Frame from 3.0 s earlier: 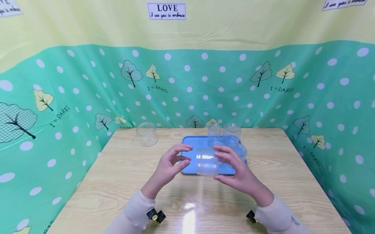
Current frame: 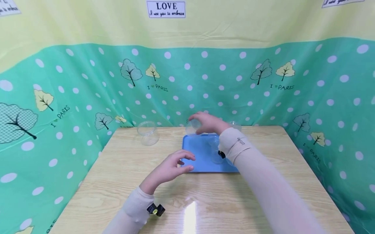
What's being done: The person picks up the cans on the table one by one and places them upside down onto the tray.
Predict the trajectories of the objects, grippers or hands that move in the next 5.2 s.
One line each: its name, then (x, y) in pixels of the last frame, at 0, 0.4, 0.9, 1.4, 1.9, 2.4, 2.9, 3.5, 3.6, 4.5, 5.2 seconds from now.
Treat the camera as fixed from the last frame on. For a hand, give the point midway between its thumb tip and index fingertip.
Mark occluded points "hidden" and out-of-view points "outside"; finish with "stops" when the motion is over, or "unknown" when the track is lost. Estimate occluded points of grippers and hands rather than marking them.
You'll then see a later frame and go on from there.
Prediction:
small clear plastic jar: (193, 127) (192, 130) (192, 134) (193, 137) stops
right hand: (190, 127) (189, 131) (188, 133) (188, 135) (188, 137) (189, 137) (189, 137) (188, 136) (188, 136) (186, 137) (183, 131)

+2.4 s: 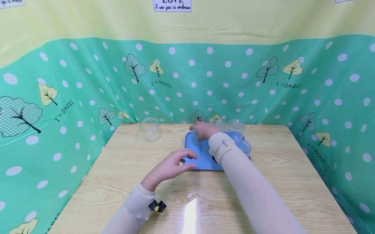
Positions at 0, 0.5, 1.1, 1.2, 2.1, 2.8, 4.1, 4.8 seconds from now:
right hand: (192, 135) (192, 135) (192, 134) (192, 134) (190, 134) (187, 129) (196, 124) (199, 138)

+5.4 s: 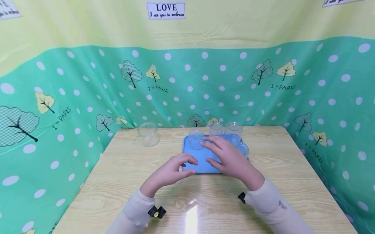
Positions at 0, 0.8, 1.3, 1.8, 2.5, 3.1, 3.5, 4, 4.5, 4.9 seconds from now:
left hand: (195, 170) (195, 172) (195, 172) (194, 169) (191, 159) (186, 147) (179, 135) (171, 127) (160, 125) (155, 126)
right hand: (201, 153) (209, 161) (210, 161) (212, 159) (213, 160) (212, 160) (212, 161) (212, 164) stops

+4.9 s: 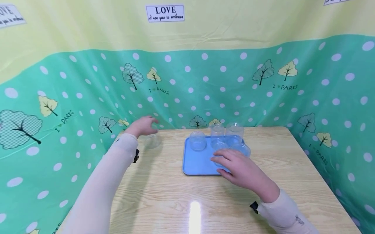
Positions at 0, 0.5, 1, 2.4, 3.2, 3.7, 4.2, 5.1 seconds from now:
large clear plastic jar: (151, 136) (151, 136) (152, 135) (154, 137) (162, 139) (168, 140) (172, 142) (181, 145)
left hand: (156, 127) (155, 129) (156, 131) (153, 129) (157, 134) (161, 136) (162, 139) (167, 144)
right hand: (212, 167) (213, 167) (214, 167) (214, 169) (213, 169) (214, 166) (217, 162) (221, 155)

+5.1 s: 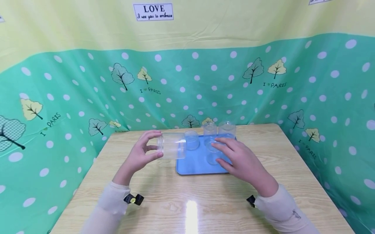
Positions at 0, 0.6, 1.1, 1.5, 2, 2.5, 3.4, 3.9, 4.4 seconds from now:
large clear plastic jar: (172, 146) (173, 151) (176, 154) (181, 156) (187, 159) (189, 160) stops
left hand: (159, 145) (159, 151) (161, 153) (167, 155) (173, 158) (175, 158) (177, 161) stops
right hand: (213, 154) (211, 153) (211, 154) (211, 154) (207, 159) (205, 163) (203, 166) stops

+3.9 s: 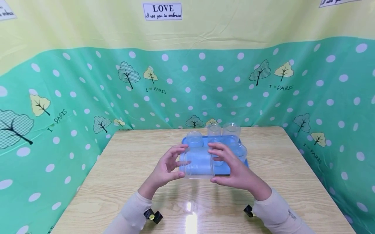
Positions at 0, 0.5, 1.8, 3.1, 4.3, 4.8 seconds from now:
large clear plastic jar: (197, 162) (197, 162) (197, 156) (192, 150) (193, 154) (193, 156)
left hand: (183, 163) (182, 161) (172, 151) stops
right hand: (208, 167) (208, 167) (204, 159) (189, 148) (186, 151) (185, 153)

